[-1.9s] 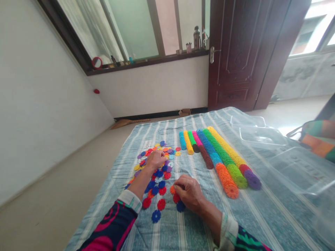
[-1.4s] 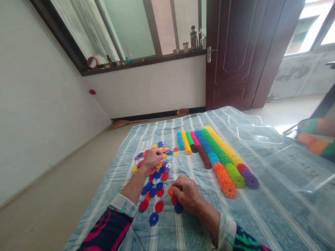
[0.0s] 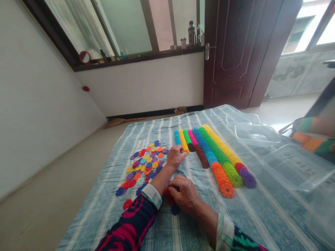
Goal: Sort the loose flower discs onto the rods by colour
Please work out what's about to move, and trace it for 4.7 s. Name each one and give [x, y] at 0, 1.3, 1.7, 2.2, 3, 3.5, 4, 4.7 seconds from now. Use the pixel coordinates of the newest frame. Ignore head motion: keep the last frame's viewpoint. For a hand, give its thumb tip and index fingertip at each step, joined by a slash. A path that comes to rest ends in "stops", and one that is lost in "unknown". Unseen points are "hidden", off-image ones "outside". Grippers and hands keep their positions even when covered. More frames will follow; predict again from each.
yellow flower disc: hidden [174, 154] [184, 155] [186, 152] stops
left hand: [185, 153]/[184, 154] [172, 156]/[172, 156] [182, 154]/[182, 155] [184, 153]/[183, 151] [167, 149]/[169, 151] [165, 151]/[168, 154] [170, 154]/[169, 153] [171, 155]/[171, 155]

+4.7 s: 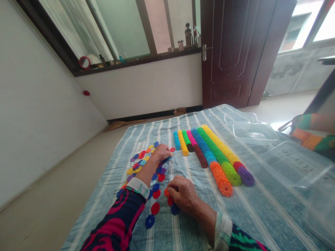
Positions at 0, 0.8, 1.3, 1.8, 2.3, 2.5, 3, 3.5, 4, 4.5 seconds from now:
yellow flower disc: [171, 155] [180, 153] [187, 153] [186, 153] [186, 153] [186, 153] [185, 154] [185, 154] hidden hidden
yellow flower disc: hidden hidden hidden hidden hidden hidden hidden [166, 154] [185, 156] [185, 153]
left hand: [170, 156]/[170, 156] [179, 154]/[178, 153] [185, 153]/[186, 153] [186, 154]/[183, 153] [185, 153]/[184, 153] [184, 153]/[183, 154] [164, 152]/[165, 152] [165, 152]/[164, 153] [185, 155]/[185, 156] [184, 153]/[184, 150]

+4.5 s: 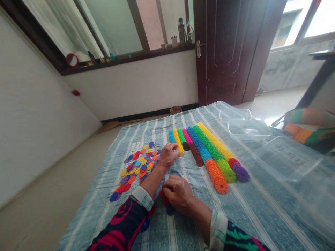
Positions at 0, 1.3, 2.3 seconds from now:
left hand: [180, 152]/[179, 149] [182, 154]/[181, 150] [174, 159]/[175, 162]

